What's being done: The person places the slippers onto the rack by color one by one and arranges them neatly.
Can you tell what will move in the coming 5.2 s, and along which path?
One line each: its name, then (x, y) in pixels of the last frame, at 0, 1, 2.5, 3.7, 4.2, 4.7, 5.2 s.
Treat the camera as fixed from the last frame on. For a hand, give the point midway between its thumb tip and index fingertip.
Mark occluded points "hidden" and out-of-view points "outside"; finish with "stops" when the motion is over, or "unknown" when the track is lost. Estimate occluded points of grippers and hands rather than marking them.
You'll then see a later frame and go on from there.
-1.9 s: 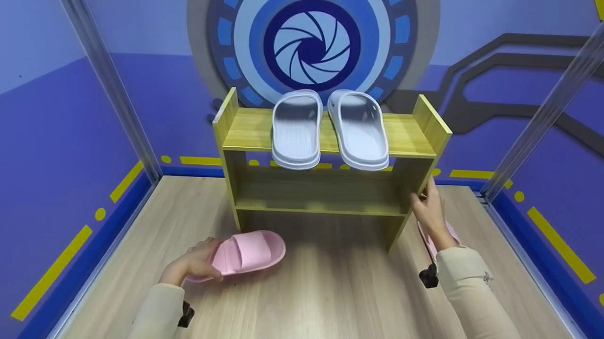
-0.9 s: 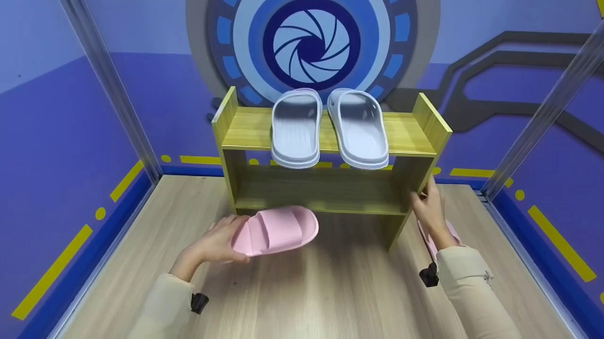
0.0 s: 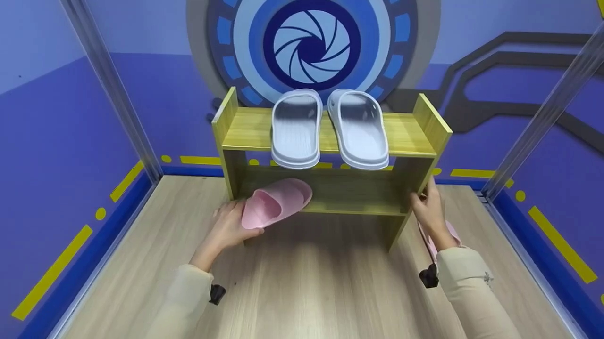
pink slipper: (272, 204) (270, 199) (284, 198) (288, 194) stops
left hand: (260, 218) (257, 217) (279, 220) (252, 193) (231, 171) (237, 175) (236, 175)

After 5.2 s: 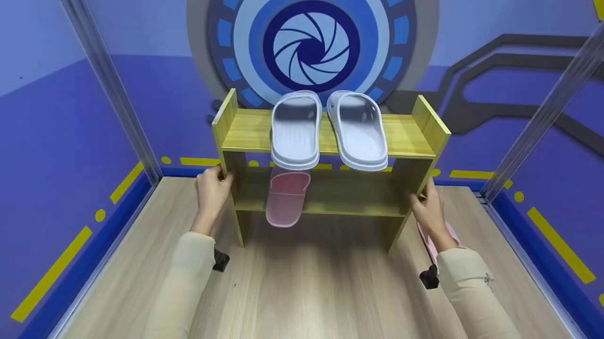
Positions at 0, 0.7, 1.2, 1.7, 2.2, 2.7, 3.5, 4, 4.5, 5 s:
pink slipper: (439, 248) (439, 248) (439, 248) (444, 248) (443, 246) (443, 245) (433, 241) (431, 250) (433, 261) (426, 269)
right hand: (415, 187) (436, 208) (452, 237) (453, 258) (448, 259) (449, 257) (443, 256) (452, 260) (454, 264) (445, 270)

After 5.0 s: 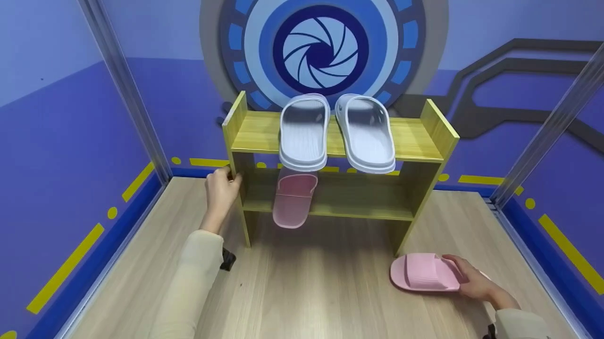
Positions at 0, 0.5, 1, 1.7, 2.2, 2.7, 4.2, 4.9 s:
pink slipper: (433, 274) (417, 274) (398, 269) (376, 257) (373, 247) (374, 226) (377, 208) (383, 211)
right hand: (452, 275) (435, 275) (417, 271) (397, 266) (396, 256) (397, 239) (394, 226) (410, 235)

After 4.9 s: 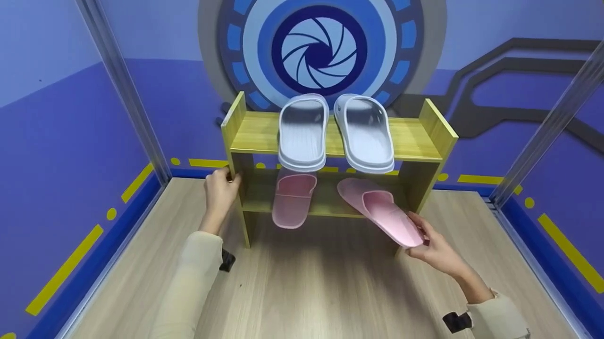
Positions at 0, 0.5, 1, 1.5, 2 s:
pink slipper: (382, 211) (370, 209) (356, 205) (353, 200) (352, 198)
right hand: (410, 235) (394, 235) (374, 234) (366, 231) (365, 226)

